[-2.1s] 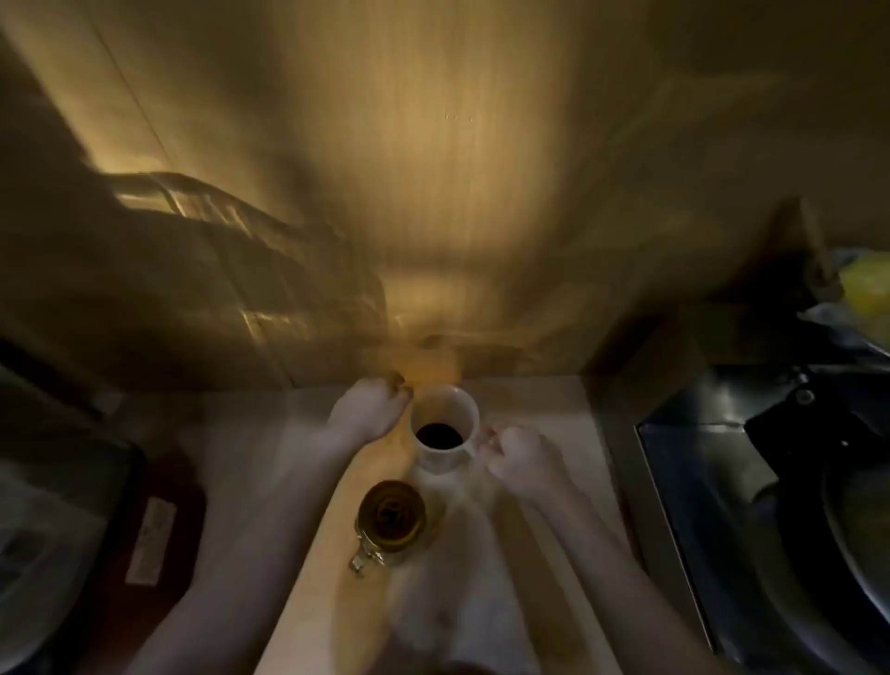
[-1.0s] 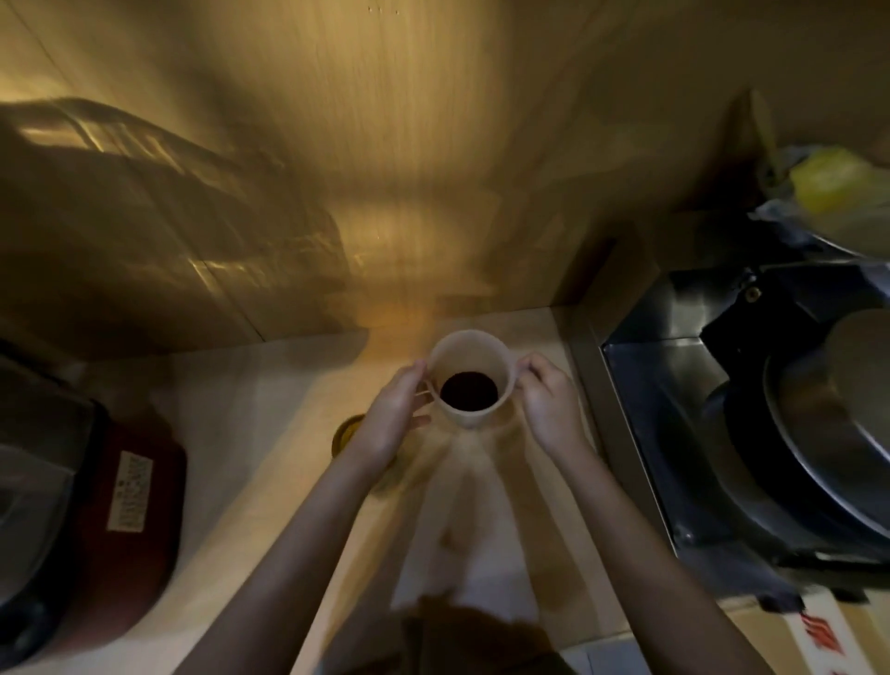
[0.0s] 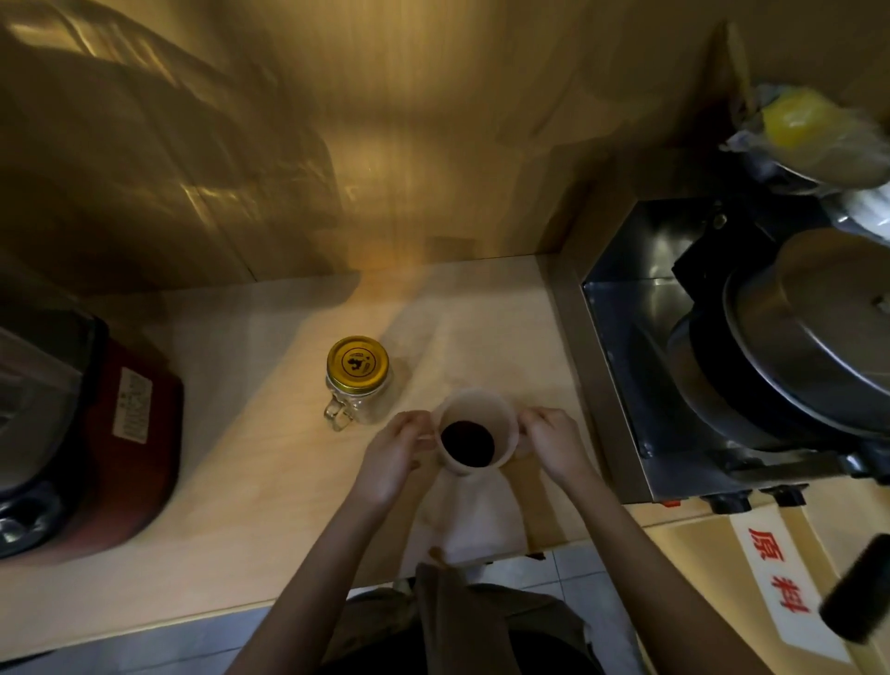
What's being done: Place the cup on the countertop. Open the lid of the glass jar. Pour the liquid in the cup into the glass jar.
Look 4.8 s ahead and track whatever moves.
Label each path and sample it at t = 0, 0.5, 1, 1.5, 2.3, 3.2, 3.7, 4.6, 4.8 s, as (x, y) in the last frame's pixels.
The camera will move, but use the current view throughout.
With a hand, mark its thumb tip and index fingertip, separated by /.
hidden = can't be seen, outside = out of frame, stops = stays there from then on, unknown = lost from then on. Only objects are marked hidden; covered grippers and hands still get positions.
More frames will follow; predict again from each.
translucent plastic measuring cup: (476, 431) (475, 440) (475, 440) (475, 440) (475, 440) (474, 436) (451, 397) (433, 345) (440, 323)
gold metal jar lid: (357, 363) (356, 362) (360, 361) (419, 347) (419, 361) stops
left hand: (421, 416)/(435, 414) (376, 410)/(319, 351) (387, 399)/(340, 359) (381, 401)/(341, 355) (379, 403)/(343, 357) (383, 408)/(351, 358) (363, 403)/(317, 378) (317, 378)/(337, 403) (319, 352)/(331, 377)
right hand: (521, 415)/(517, 444) (370, 375)/(382, 316) (340, 386)/(341, 328) (407, 376)/(416, 321) (418, 371)/(418, 326) (503, 424)/(512, 464) (464, 386)/(480, 409) (457, 338)/(470, 363) (464, 315)/(480, 343)

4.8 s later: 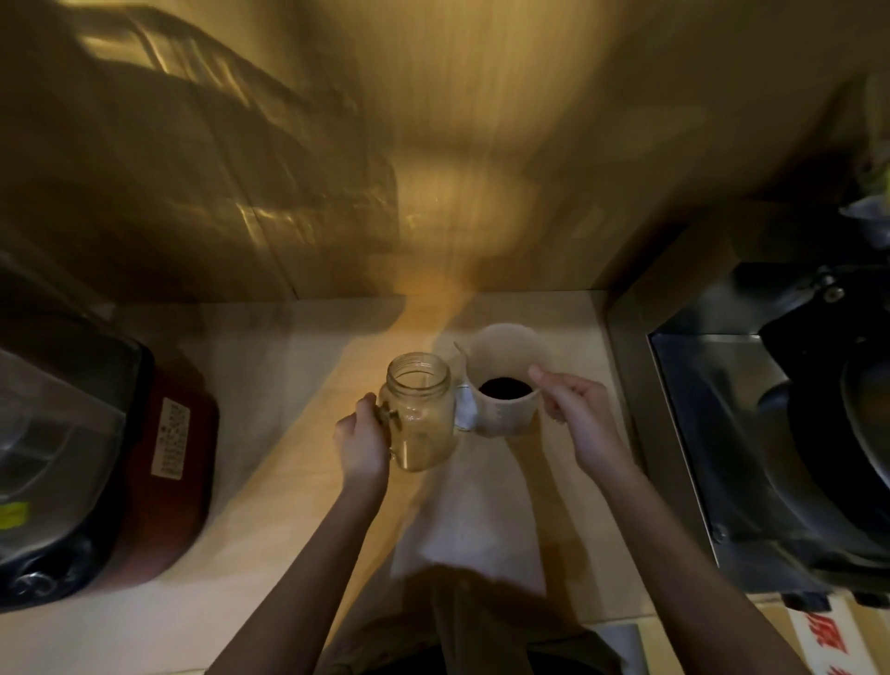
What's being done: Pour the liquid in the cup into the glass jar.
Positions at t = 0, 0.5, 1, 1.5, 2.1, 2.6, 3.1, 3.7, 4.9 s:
translucent plastic measuring cup: (505, 377) (544, 317) (534, 259) (517, 227) (500, 206) (509, 177) (516, 174) (515, 165) (520, 136)
glass jar with handle: (419, 412) (423, 407) (438, 376) (434, 359) (434, 344) (441, 326) stops
left hand: (370, 395)/(382, 427) (386, 341)/(389, 393) (389, 294)/(381, 368) (386, 274)/(359, 368) (384, 265)/(371, 355) (385, 245)/(381, 340) (391, 242)/(387, 339) (385, 244)/(408, 324) (385, 246)/(404, 318)
right hand: (532, 372)/(555, 411) (550, 230)/(599, 298) (538, 155)/(606, 202) (519, 118)/(569, 173) (481, 86)/(539, 150) (472, 47)/(521, 121) (474, 34)/(541, 116) (471, 35)/(532, 110) (460, 16)/(522, 97)

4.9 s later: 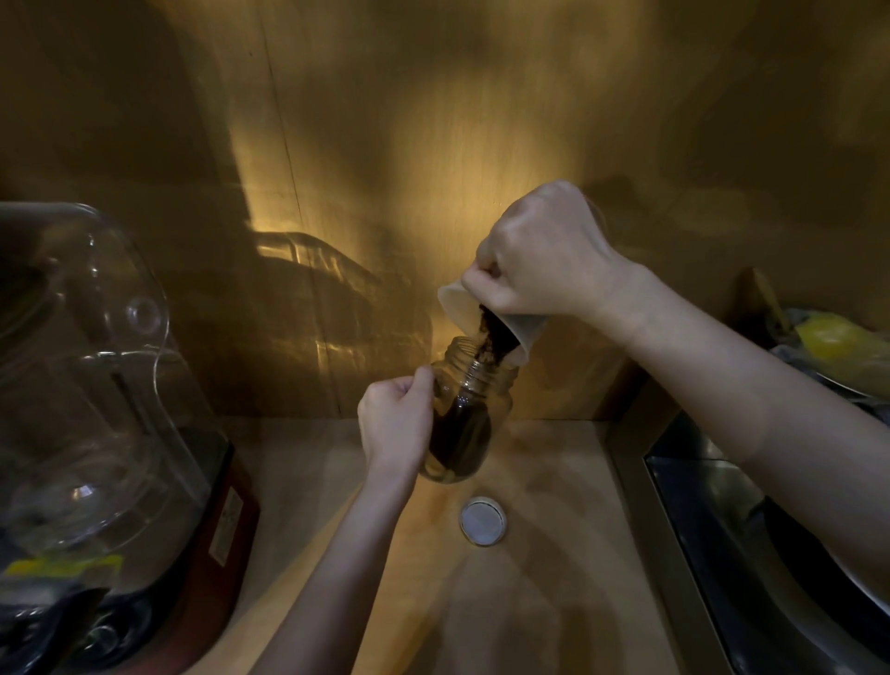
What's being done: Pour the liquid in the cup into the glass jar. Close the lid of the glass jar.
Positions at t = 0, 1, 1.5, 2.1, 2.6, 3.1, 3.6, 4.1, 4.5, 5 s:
translucent plastic measuring cup: (509, 303) (509, 298) (512, 284) (510, 269) (508, 260) (503, 257) (487, 329) (503, 416) (472, 436) (470, 440)
glass jar with handle: (466, 411) (468, 410) (467, 409) (469, 404) (467, 404) (463, 408) (457, 423) (422, 489) (433, 526) (434, 547)
left hand: (429, 362)/(439, 407) (427, 361)/(434, 406) (426, 361)/(437, 404) (426, 359)/(434, 399) (424, 359)/(431, 401) (419, 363)/(424, 406) (413, 375)/(415, 415) (373, 476)/(384, 472) (396, 510)/(406, 528) (397, 522)/(406, 550)
right hand: (477, 255)/(509, 286) (471, 253)/(508, 281) (472, 251)/(508, 280) (462, 258)/(503, 281) (455, 259)/(499, 283) (446, 281)/(495, 299) (492, 273)/(523, 309) (529, 386)/(529, 399) (499, 424)/(504, 445) (514, 434)/(502, 442)

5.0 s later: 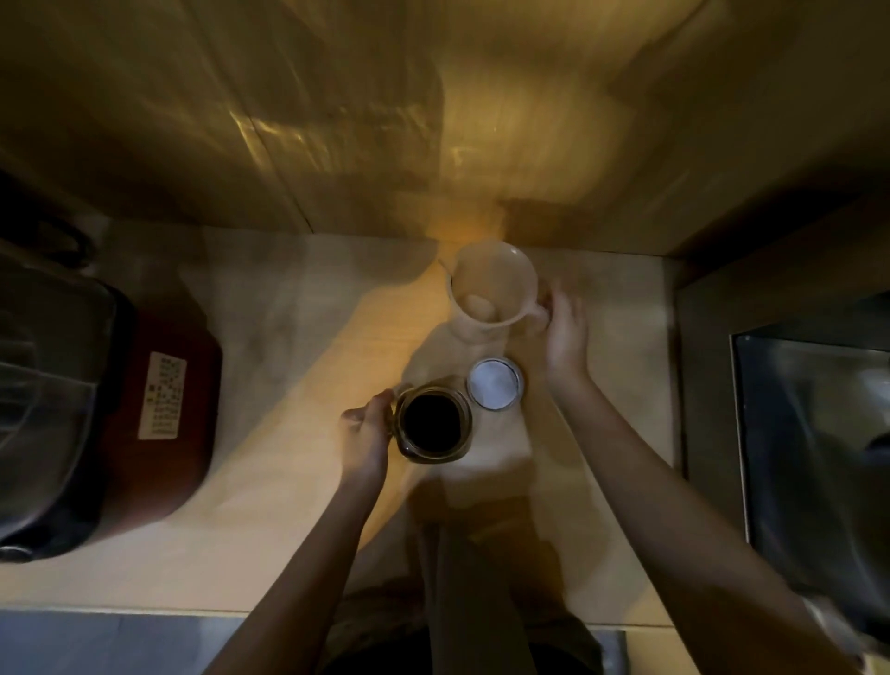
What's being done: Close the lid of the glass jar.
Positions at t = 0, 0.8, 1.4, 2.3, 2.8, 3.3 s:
glass jar with handle: (432, 423) (432, 429) (428, 435) (408, 442) (415, 441) (415, 439)
gold metal jar lid: (494, 383) (499, 398) (474, 435) (416, 431) (428, 439) (428, 432)
left hand: (388, 391)/(398, 426) (387, 443)/(395, 388) (441, 485)/(416, 386) (442, 484)/(413, 388) (448, 482)/(415, 388) (442, 475)/(410, 387)
right hand: (555, 288)/(536, 301) (477, 427)/(515, 352) (460, 482)/(439, 358) (386, 450)/(420, 382) (434, 475)/(402, 378) (426, 472)/(412, 381)

